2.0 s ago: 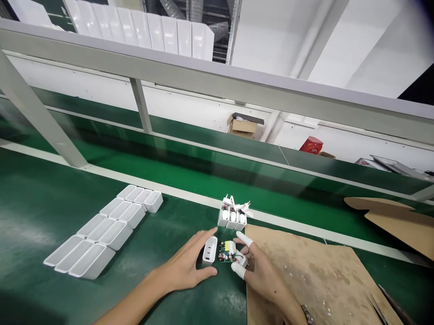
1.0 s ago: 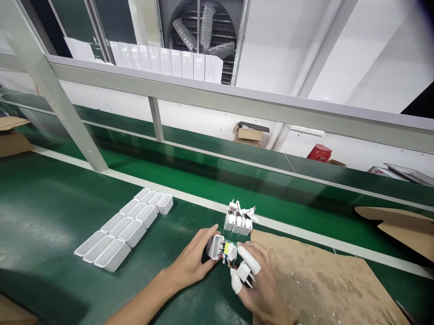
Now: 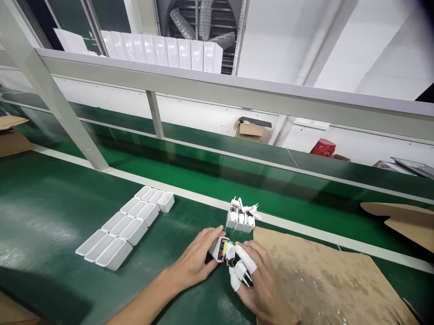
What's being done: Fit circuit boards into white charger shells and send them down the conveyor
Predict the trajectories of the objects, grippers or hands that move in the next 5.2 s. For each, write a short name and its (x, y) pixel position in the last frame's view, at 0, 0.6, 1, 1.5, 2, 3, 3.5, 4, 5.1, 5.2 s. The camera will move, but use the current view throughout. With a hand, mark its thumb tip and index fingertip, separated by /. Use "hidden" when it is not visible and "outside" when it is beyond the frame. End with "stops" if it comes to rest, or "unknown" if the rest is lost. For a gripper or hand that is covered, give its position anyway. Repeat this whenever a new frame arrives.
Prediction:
circuit board with white plug cap: (228, 251) (228, 252) (228, 251) (228, 251) (228, 252) (225, 247) (224, 250) (224, 248) (233, 240) (224, 245)
left hand: (217, 256)/(223, 229) (218, 257)/(224, 229) (218, 256)/(224, 229) (217, 257)/(224, 229) (220, 258)/(226, 230) (226, 264)/(217, 220) (217, 248)/(218, 244) (217, 247)/(216, 242) (223, 261)/(221, 228) (223, 259)/(221, 227)
right hand: (240, 270)/(237, 249) (240, 266)/(240, 244) (241, 266)/(240, 245) (241, 266)/(241, 244) (240, 268)/(238, 245) (238, 265)/(226, 255) (236, 265)/(225, 250) (234, 265)/(226, 252) (234, 257)/(229, 244) (232, 259)/(227, 246)

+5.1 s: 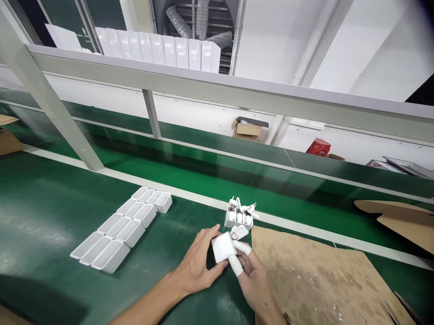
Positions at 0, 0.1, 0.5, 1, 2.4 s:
white charger shell: (222, 247) (219, 249) (212, 214) (211, 214) (217, 175)
circuit board with white plug cap: (232, 239) (223, 244) (213, 211) (211, 208) (218, 170)
row of three assembled white chargers: (239, 218) (239, 218) (239, 218) (225, 222) (229, 178)
left hand: (222, 260)/(220, 227) (221, 259)/(219, 226) (217, 223)/(210, 199) (230, 231)/(204, 198) (226, 190)/(209, 170)
right hand: (233, 256)/(228, 243) (230, 259)/(225, 246) (252, 232)/(256, 221) (242, 247)/(238, 227) (242, 259)/(231, 238)

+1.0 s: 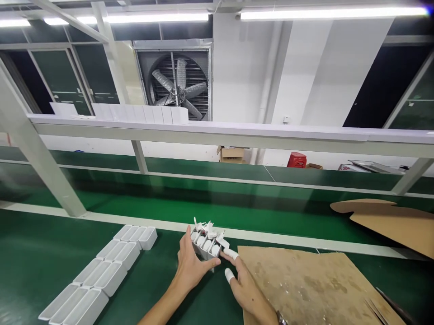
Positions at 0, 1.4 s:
white charger shell: (195, 242) (198, 202)
circuit board with white plug cap: (195, 236) (198, 197)
row of three assembled white chargers: (209, 247) (209, 203)
left hand: (215, 256)/(189, 226) (207, 215)/(191, 198)
right hand: (228, 271)/(223, 251) (232, 287)/(220, 265)

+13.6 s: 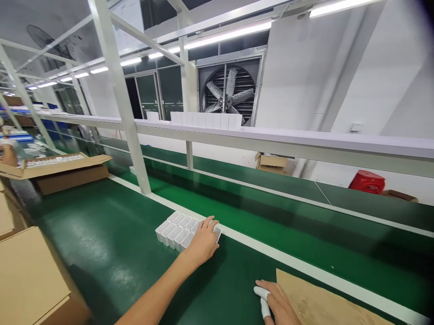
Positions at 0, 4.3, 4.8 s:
white charger shell: (216, 234) (253, 251) (253, 251)

